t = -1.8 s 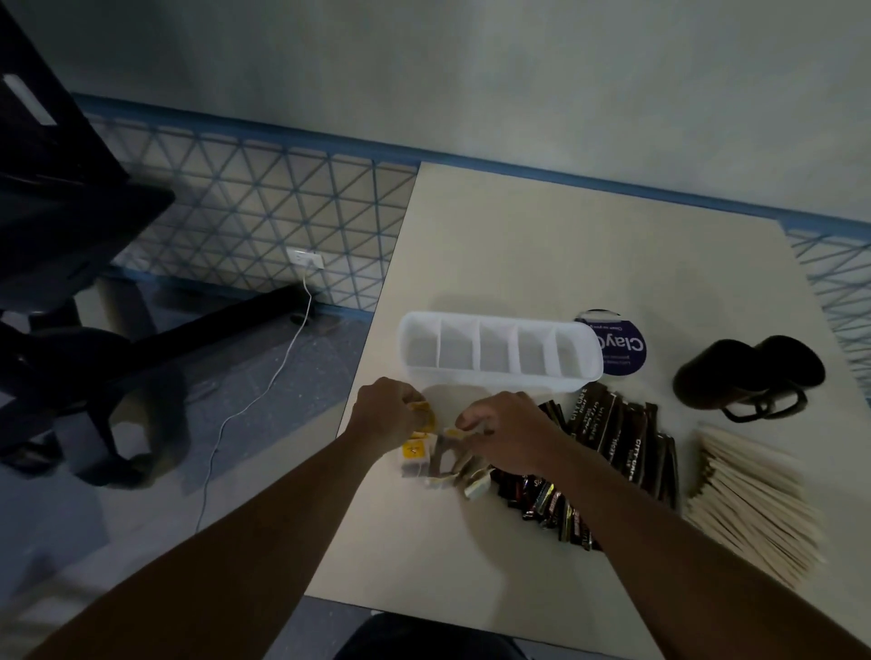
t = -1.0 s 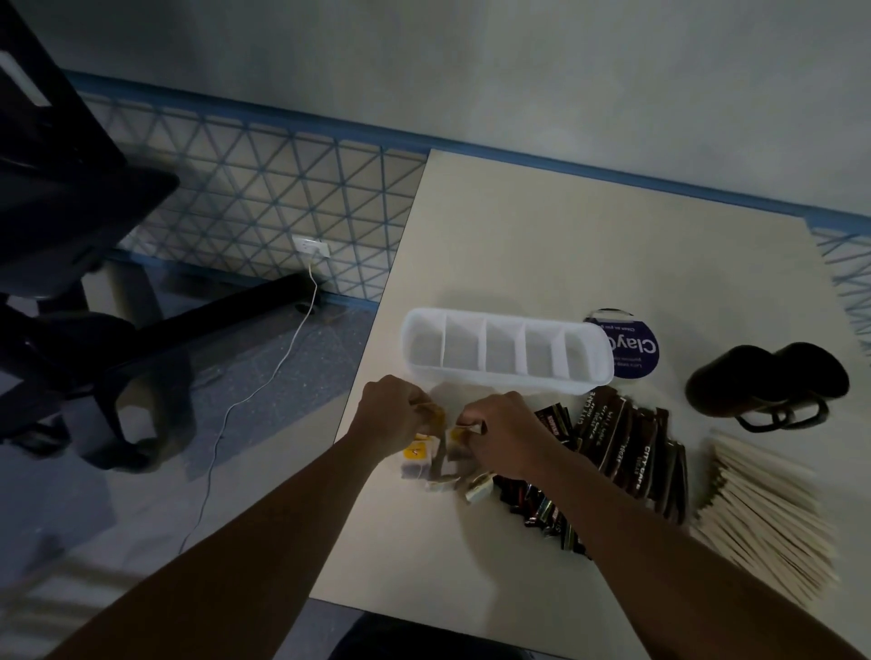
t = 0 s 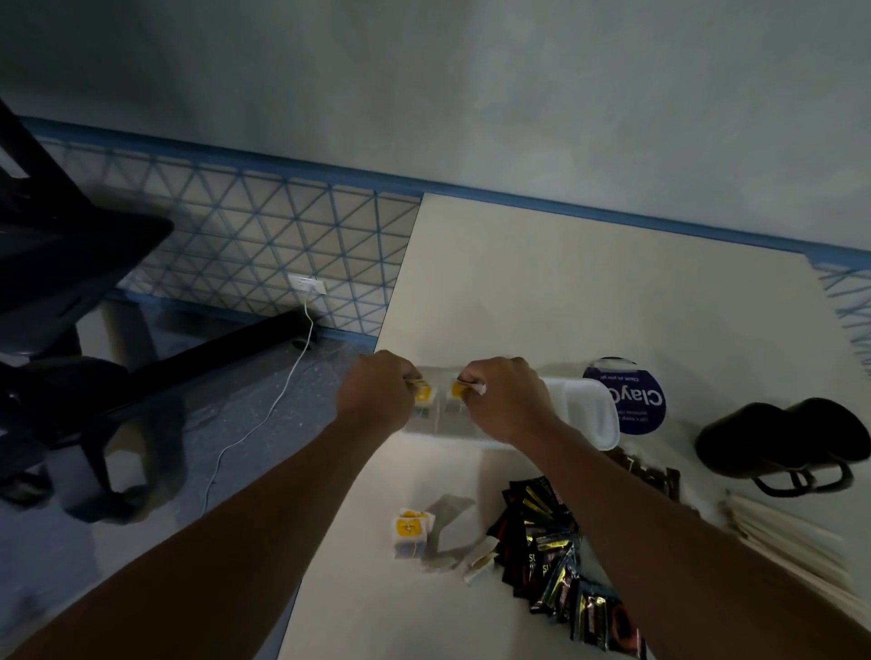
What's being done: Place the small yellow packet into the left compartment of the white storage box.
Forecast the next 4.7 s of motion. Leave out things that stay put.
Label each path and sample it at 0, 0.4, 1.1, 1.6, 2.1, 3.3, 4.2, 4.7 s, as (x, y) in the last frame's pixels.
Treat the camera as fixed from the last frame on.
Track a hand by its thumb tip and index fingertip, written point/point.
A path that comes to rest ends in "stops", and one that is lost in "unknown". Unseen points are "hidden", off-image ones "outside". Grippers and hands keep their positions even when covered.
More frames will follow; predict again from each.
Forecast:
bunch of small yellow packets: (410, 532) (410, 532) (410, 532) (410, 532) (414, 529) (424, 411) stops
bunch of small yellow packets: (479, 559) (479, 559) (479, 559) (479, 559) (479, 557) (462, 415) (452, 420) (454, 417)
left hand: (416, 383)/(419, 376) (416, 392)/(429, 381) (415, 378)/(425, 365) (433, 462)/(426, 447) (424, 547)/(423, 507) (419, 403)/(421, 398) (413, 409)/(411, 402) (416, 403)/(419, 400)
right hand: (469, 392)/(455, 383) (467, 401)/(452, 395) (476, 400)/(462, 381) (492, 481)/(471, 463) (471, 588)/(462, 542) (463, 407)/(464, 407) (459, 414)/(442, 408) (473, 411)/(457, 413)

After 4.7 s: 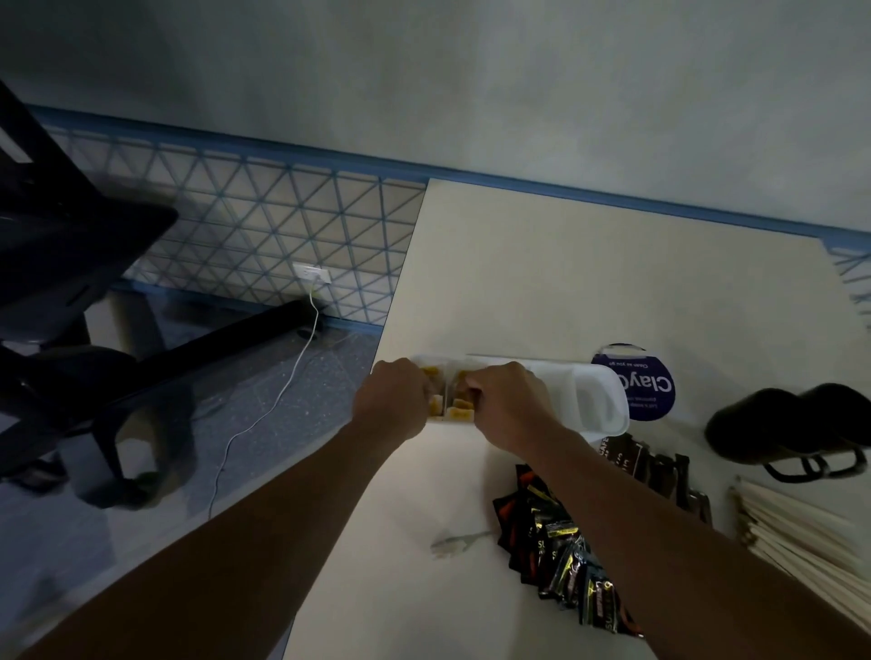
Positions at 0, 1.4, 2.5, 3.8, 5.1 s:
small yellow packet: (450, 546) (447, 499) (463, 363) (474, 373) (470, 380)
left hand: (423, 389)/(426, 386) (413, 383)/(418, 362) (426, 379)/(435, 383) (445, 371)/(457, 366) (446, 369)/(458, 367)
right hand: (480, 396)/(464, 399) (446, 495)/(450, 489) (472, 359)/(468, 358) (485, 375)/(480, 368) (483, 373)/(478, 370)

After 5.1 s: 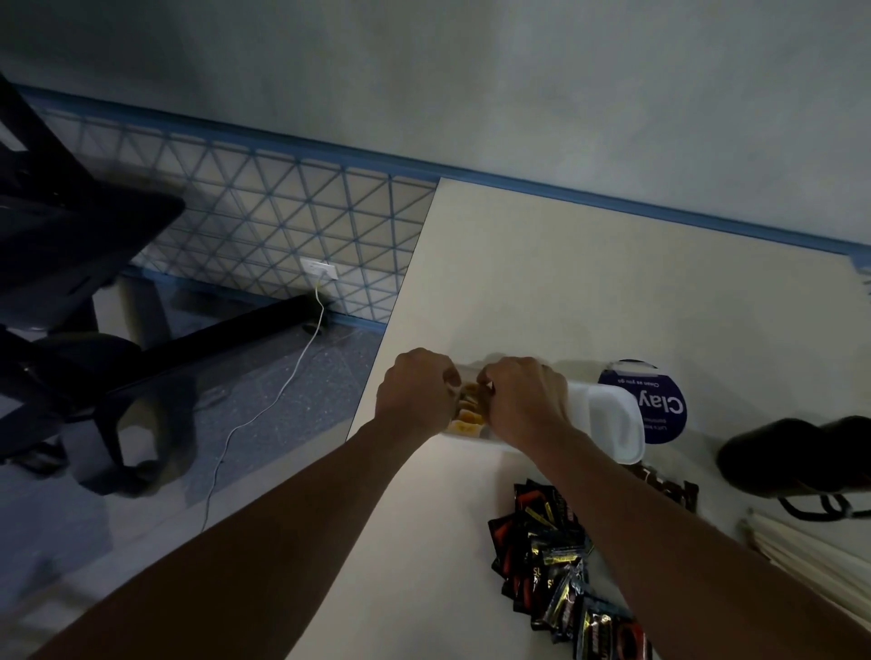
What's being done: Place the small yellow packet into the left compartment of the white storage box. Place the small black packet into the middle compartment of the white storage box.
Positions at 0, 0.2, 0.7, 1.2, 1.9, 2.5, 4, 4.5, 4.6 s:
bunch of small black packets: (577, 610) (577, 610) (577, 610) (577, 610) (577, 610) (577, 610) (576, 606) (583, 585) (586, 581)
left hand: (446, 382)/(459, 379) (439, 374)/(453, 373) (432, 383)/(446, 381) (429, 394)/(441, 388) (430, 392)/(440, 387) (451, 399)/(460, 402) (567, 600)/(566, 552) (579, 588)/(579, 564) (584, 584)/(582, 573)
right hand: (485, 386)/(480, 383) (489, 383)/(485, 382) (481, 420)/(483, 399) (485, 402)/(481, 400) (494, 402)/(483, 386) (509, 414)/(500, 402) (591, 633)/(610, 585) (576, 616)/(598, 616) (586, 610)/(603, 616)

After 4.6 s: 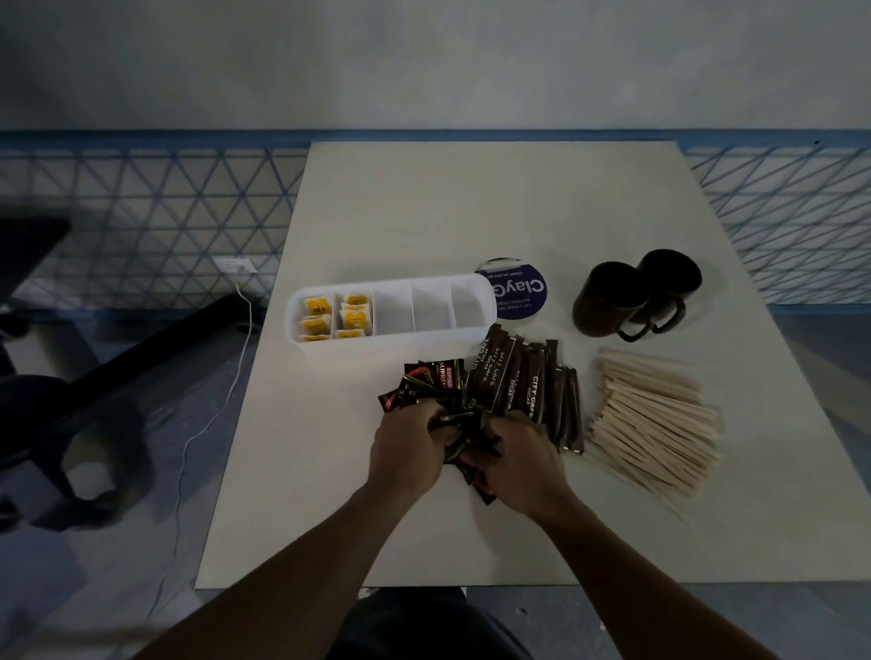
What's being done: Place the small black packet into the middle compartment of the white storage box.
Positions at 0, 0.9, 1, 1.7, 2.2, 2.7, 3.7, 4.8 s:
bunch of small black packets: (463, 427) (450, 353) (446, 350) (399, 317) (404, 295) (399, 312) (399, 309) (398, 297)
left hand: (455, 425)/(455, 420) (448, 393)/(446, 341) (440, 384)/(443, 340) (382, 326)/(382, 329) (365, 322)/(348, 262) (358, 346)/(345, 277) (358, 345)/(348, 277) (402, 354)/(394, 334)
right hand: (462, 447)/(477, 448) (453, 365)/(457, 311) (447, 365)/(441, 309) (394, 331)/(396, 342) (409, 288)/(419, 303) (410, 307)/(405, 308) (405, 310)/(391, 274) (421, 356)/(419, 335)

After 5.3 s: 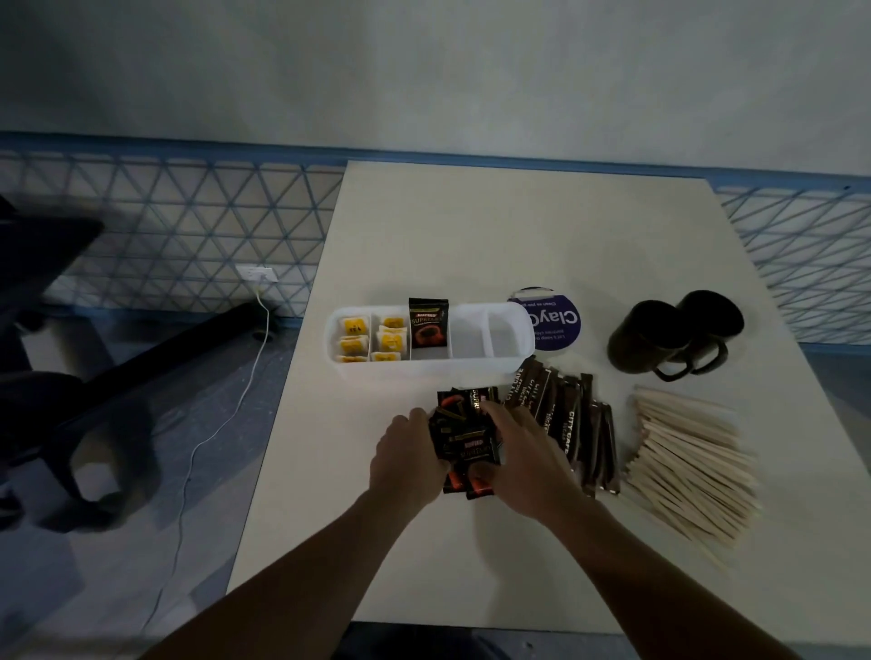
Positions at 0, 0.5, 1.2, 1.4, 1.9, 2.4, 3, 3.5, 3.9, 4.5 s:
bunch of small black packets: (464, 442) (461, 448) (473, 409) (470, 385) (449, 364) (442, 336) (427, 334) stops
left hand: (449, 460)/(429, 423) (438, 458)/(434, 443) (453, 400)/(460, 396) (454, 410)/(457, 378) (440, 389)/(448, 369) (412, 359)/(392, 306) (383, 370)/(375, 301) stops
right hand: (471, 461)/(485, 395) (460, 459)/(472, 416) (463, 419)/(474, 415) (456, 400)/(464, 384) (461, 386)/(444, 382) (448, 344)/(455, 340) (452, 329)/(444, 328) (438, 325)/(433, 306) (432, 318)/(430, 312) (431, 322)/(427, 301)

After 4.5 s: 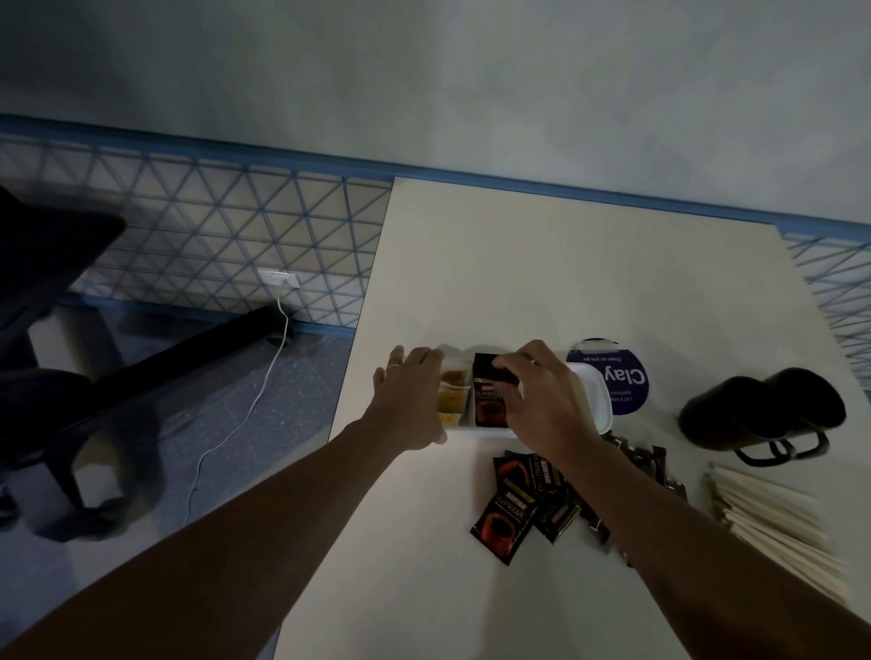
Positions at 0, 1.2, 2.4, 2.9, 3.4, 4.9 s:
bunch of small black packets: (521, 474) (521, 474) (510, 468) (505, 474) (504, 472) (494, 463)
bunch of small black packets: (506, 523) (506, 523) (506, 514) (524, 500) (502, 516) (509, 513)
left hand: (448, 437)/(438, 353) (453, 436)/(438, 348) (514, 534)/(505, 504) (499, 481)/(483, 440) (502, 494)/(491, 455) (480, 480)/(476, 483)
right hand: (500, 385)/(497, 360) (502, 399)/(502, 342) (548, 482)/(557, 485) (555, 448)/(555, 480) (534, 480)/(531, 476) (537, 533)/(555, 491)

